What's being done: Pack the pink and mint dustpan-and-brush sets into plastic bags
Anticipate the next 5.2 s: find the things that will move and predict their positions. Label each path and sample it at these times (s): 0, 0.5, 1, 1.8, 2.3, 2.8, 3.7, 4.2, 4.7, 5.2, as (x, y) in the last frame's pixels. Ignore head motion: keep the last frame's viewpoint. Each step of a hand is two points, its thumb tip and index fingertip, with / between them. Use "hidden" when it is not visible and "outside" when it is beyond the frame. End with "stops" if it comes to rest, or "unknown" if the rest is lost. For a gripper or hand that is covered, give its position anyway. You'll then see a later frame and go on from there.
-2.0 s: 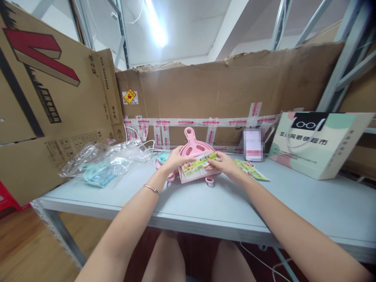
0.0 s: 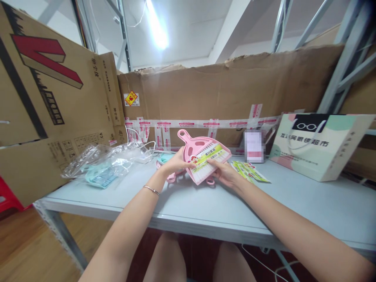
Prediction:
pink dustpan-and-brush set with label: (203, 157) (209, 153) (206, 156) (211, 153) (212, 153) (213, 152) (207, 155) (205, 155) (199, 156) (202, 151)
clear plastic bag: (132, 151) (132, 153) (157, 143) (195, 138) (197, 140) (204, 140) (202, 144) (203, 146) (199, 153) (202, 150)
left hand: (199, 166)/(195, 147) (153, 154)/(147, 153) (169, 147)/(164, 138) (197, 159)/(201, 148) (199, 159)/(201, 148) (201, 163)/(206, 158) (203, 160)/(202, 149) (200, 159)/(197, 150) (188, 150)/(189, 153) (191, 153)/(189, 154)
right hand: (207, 160)/(207, 155) (213, 157)/(215, 151) (211, 158)/(211, 153) (214, 156)/(213, 151) (214, 157)/(214, 152) (216, 155)/(217, 150) (218, 152)/(219, 153) (217, 153)/(216, 152) (214, 162)/(212, 153) (213, 156)/(214, 156)

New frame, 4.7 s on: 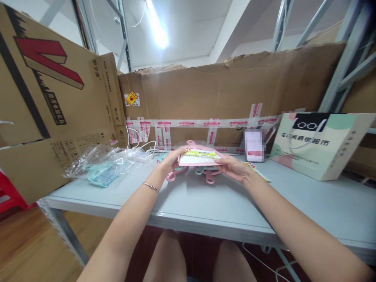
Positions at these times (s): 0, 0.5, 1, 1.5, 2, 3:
pink dustpan-and-brush set with label: (199, 155) (202, 151) (202, 146) (197, 148) (199, 149) (203, 153)
left hand: (188, 149)/(189, 152) (191, 152)/(189, 153) (193, 151)/(191, 152) (189, 154)/(189, 153) (192, 152)/(194, 152) (193, 152)/(197, 155)
right hand: (214, 161)/(212, 152) (213, 156)/(214, 155) (214, 159)/(215, 156) (212, 156)/(224, 151) (197, 167)/(200, 165) (200, 172)/(194, 172)

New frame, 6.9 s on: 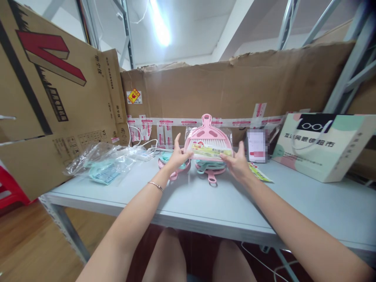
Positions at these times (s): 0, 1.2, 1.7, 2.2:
pink dustpan-and-brush set with label: (208, 143) (225, 147) (260, 163) (303, 183)
clear plastic bag: (208, 143) (225, 147) (260, 164) (304, 184)
mint dustpan: (166, 157) (166, 157) (176, 156) (191, 151)
left hand: (194, 152)/(185, 138) (191, 147)/(191, 151) (185, 159)/(184, 156) (188, 156)/(191, 158)
right hand: (219, 155)/(230, 138) (234, 148)/(233, 148) unknown

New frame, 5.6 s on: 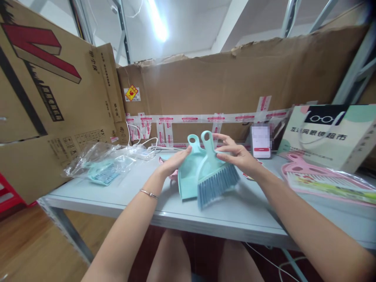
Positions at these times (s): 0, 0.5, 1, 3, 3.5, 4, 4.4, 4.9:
mint dustpan: (193, 172) (204, 175) (207, 175) (208, 179) (207, 178) (207, 178) (205, 175) (205, 172)
mint hand brush: (215, 172) (205, 172) (207, 172) (208, 175) (207, 175) (207, 175) (204, 172) (204, 170)
yellow-green label card: (258, 168) (258, 168) (258, 168) (257, 168) (254, 167) (250, 166) (227, 165) (204, 175)
left hand: (192, 146)/(196, 154) (202, 156)/(206, 156) (202, 156)/(207, 157) (203, 169)/(204, 165) (203, 168)/(203, 164) (203, 168)/(203, 164) (200, 164)/(203, 161) (202, 165)/(203, 160)
right hand: (215, 155)/(211, 155) (207, 152)/(206, 152) (208, 151)/(207, 150) (255, 169)/(262, 163) unknown

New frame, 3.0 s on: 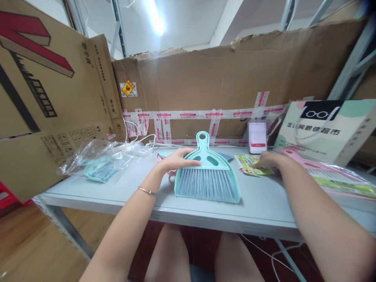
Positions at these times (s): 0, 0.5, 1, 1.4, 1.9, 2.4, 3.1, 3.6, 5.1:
mint dustpan: (206, 174) (205, 173) (205, 174) (203, 170) (203, 168) (202, 166) (202, 151) (201, 151) (215, 149)
mint hand brush: (206, 171) (205, 170) (205, 171) (202, 168) (202, 166) (201, 163) (202, 149) (201, 149) (214, 146)
yellow-green label card: (254, 163) (250, 162) (247, 161) (224, 160) (203, 170) (204, 171) (207, 147) (207, 148) (225, 140)
clear plastic bag: (92, 156) (92, 156) (92, 156) (92, 156) (92, 156) (92, 156) (92, 156) (94, 151) (151, 147)
left hand: (202, 165)/(202, 160) (201, 164)/(201, 160) (201, 164)/(202, 160) (199, 159)/(201, 157) (200, 161)/(201, 155) (198, 167)/(199, 153) (183, 136)/(180, 135) (122, 144)/(118, 138) (168, 142)/(173, 145)

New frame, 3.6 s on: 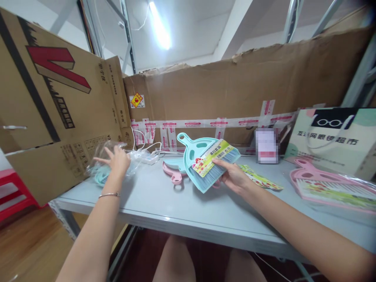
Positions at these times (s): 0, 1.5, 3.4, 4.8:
mint dustpan: (207, 161) (220, 158) (210, 164) (202, 159)
mint hand brush: (207, 158) (220, 156) (210, 161) (202, 158)
yellow-green label card: (211, 158) (228, 150) (212, 165) (204, 157)
clear plastic bag: (107, 159) (157, 158) (203, 150) (203, 159)
left hand: (131, 152)/(127, 146) (174, 150)/(179, 153) (203, 168)/(199, 156) (194, 162)/(193, 159)
right hand: (212, 160)/(211, 157) (229, 154)/(225, 149) (219, 156)/(217, 159) (220, 160)/(219, 162)

